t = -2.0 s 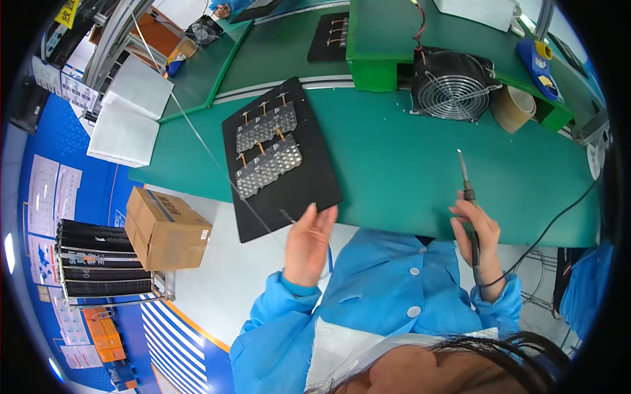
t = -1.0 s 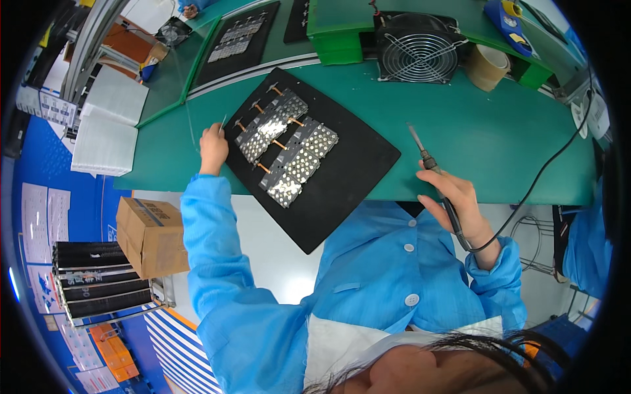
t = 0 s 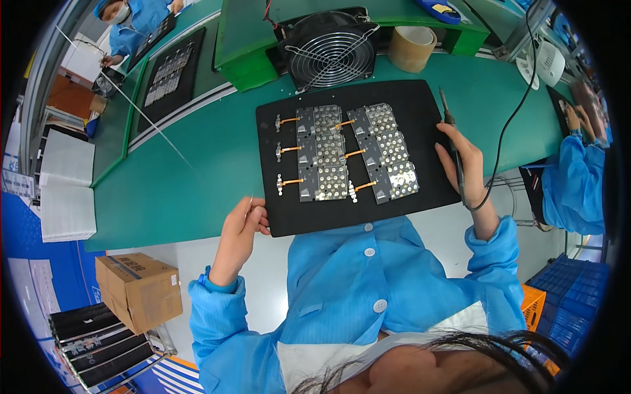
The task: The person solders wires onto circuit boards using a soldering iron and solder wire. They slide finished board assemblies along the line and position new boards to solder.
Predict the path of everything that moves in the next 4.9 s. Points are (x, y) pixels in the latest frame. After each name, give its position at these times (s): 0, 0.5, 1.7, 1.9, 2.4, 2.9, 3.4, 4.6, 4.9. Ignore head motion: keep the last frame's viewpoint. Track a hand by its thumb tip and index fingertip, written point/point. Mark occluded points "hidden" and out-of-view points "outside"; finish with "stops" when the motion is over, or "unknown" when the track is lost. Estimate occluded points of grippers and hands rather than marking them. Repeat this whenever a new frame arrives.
black tray with circuit boards: (355, 158) (353, 156) (342, 156) stops
soldering iron: (454, 141) (450, 137) (360, 125) stops
solder wire: (182, 160) (187, 146) (156, 159) (163, 162) (167, 158) (171, 155) (175, 151) (199, 145) (200, 145)
left hand: (258, 209)/(265, 205) (216, 185)/(234, 182) (238, 148)/(237, 142) (248, 150)/(247, 144) unknown
right hand: (442, 145)/(442, 126) (437, 144)/(436, 123) (350, 135)/(333, 109) (337, 135)/(327, 107) (337, 138)/(327, 113) stops

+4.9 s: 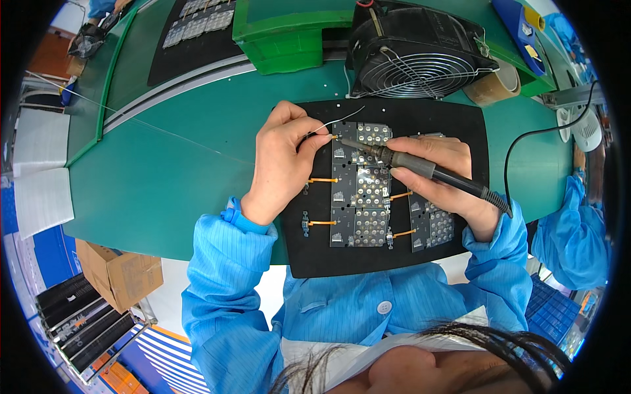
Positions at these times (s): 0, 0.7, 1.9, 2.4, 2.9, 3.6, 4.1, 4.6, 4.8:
soldering iron: (420, 166) (421, 165) (467, 179) (421, 162) (421, 160) (422, 158) (422, 159) (423, 159) (428, 161)
solder wire: (197, 145) (199, 147) (171, 172) (178, 170) (190, 161) (195, 145) stops
left hand: (323, 138)/(321, 131) (322, 139)/(320, 131) (284, 153)/(287, 148) (289, 152)/(292, 147) (311, 140)/(308, 128) (321, 139)/(319, 130) stops
right hand: (395, 174)/(391, 142) (394, 176)/(392, 143) (448, 180)/(450, 148) (396, 169)/(391, 135) (397, 170)/(393, 136) (396, 166)/(393, 134) (396, 168)/(393, 138) (397, 170)/(393, 138) (402, 169)/(397, 140)

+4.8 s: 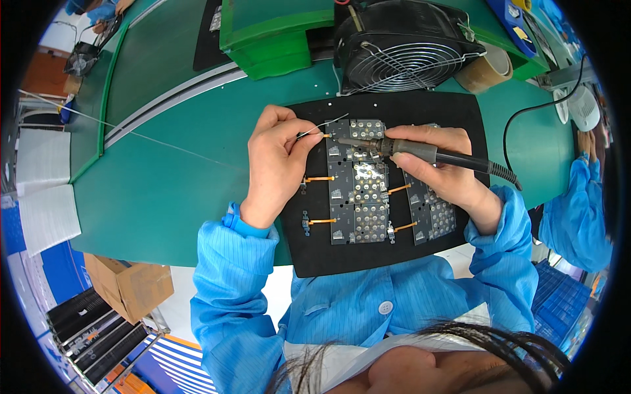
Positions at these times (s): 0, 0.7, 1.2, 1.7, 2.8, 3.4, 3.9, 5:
soldering iron: (422, 151) (540, 131) (455, 201) (415, 206) (416, 205) (417, 203) (419, 203) (527, 121)
solder wire: (192, 154) (261, 174) (182, 206) (189, 204) (202, 169) (200, 176) (206, 176) (186, 201)
left hand: (315, 137)/(313, 130) (264, 176)/(264, 174) (280, 194)/(279, 192) (294, 198)/(292, 195) (321, 178)/(320, 171) (321, 177)/(320, 173) (321, 178)/(320, 172) (277, 205)/(276, 205)
right hand: (396, 161)/(389, 132) (525, 124)/(534, 106) (430, 203)/(432, 169) (389, 213)/(386, 183) (393, 212)/(388, 184) (393, 211)/(389, 181) (392, 213)/(389, 181) (515, 107)/(524, 91)

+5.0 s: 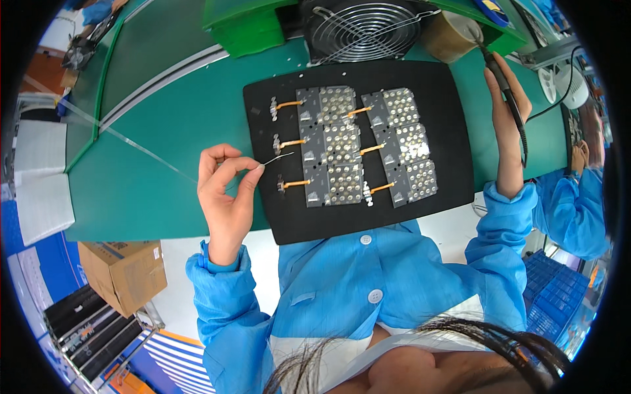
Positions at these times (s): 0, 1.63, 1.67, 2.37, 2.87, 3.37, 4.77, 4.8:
soldering iron: (503, 85) (391, 194) (391, 194) (394, 193) (395, 194) (426, 188) (444, 123) (446, 120)
solder wire: (168, 164) (183, 164) (183, 165) (187, 164) (231, 166) (280, 169) (193, 148) (193, 149)
left hand: (254, 169)/(252, 168) (295, 179)/(294, 175) (297, 179)/(296, 174) (302, 178)/(301, 173) unknown
right hand: (488, 73)/(497, 56) (371, 200)/(365, 176) (372, 200)/(365, 176) (372, 201)/(367, 177) (373, 203)/(366, 178) (407, 195)/(404, 166) (427, 145)/(418, 108) (427, 141)/(419, 104)

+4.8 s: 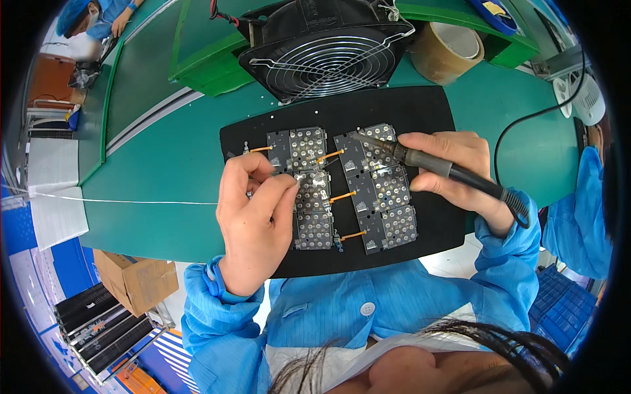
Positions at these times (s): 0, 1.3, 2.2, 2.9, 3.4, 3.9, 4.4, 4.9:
soldering iron: (434, 164) (431, 161) (433, 161) (436, 162) (443, 160) (514, 117) (456, 202) (442, 201)
solder wire: (173, 202) (204, 157) (206, 147) (206, 148) (207, 146) (198, 164) (201, 216) (207, 207)
left hand: (290, 187)/(291, 181) (322, 163)/(321, 152) (331, 158)/(330, 150) (333, 156)/(331, 149) (333, 156)/(331, 149) (298, 178)/(298, 175) (313, 215)/(314, 210) (319, 217)/(323, 210)
right hand: (409, 188)/(403, 145) (409, 171)/(400, 143) (411, 171)/(401, 142) (410, 174)/(404, 145) (420, 172)/(413, 144) (497, 104)/(508, 82) (434, 208)/(432, 179) (419, 208)/(414, 183)

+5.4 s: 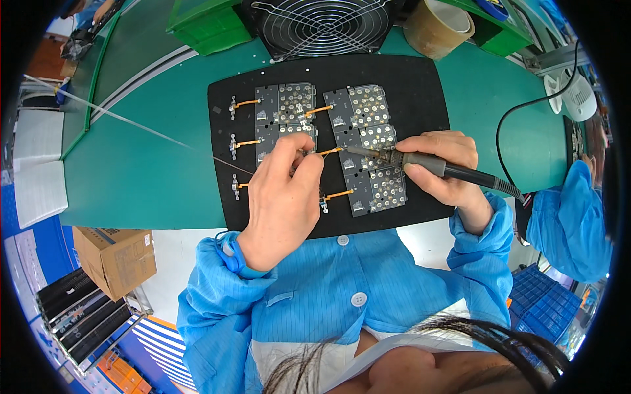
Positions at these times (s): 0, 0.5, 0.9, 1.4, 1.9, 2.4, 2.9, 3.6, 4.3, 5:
soldering iron: (431, 164) (431, 164) (434, 163) (434, 163) (438, 165) (511, 99) (482, 121) (439, 211) (440, 208) (442, 205)
solder wire: (197, 151) (203, 126) (205, 127) (205, 128) (207, 127) (209, 147) (231, 141) (213, 195) (219, 161) hidden
left hand: (312, 169)/(315, 164) (326, 157)/(326, 149) (326, 156)/(326, 148) (328, 155)/(327, 148) (327, 155)/(329, 148) (329, 175)/(326, 171) (342, 232)/(340, 231) (327, 217)/(331, 209) (338, 197)/(338, 191) unknown
right hand: (406, 170)/(401, 147) (407, 170)/(403, 147) (407, 169)/(404, 145) (408, 170)/(405, 145) (412, 171)/(408, 148) (496, 101)/(505, 76) (462, 118)/(475, 93) (414, 217)/(413, 192) (418, 217)/(415, 189) (422, 215)/(416, 185)

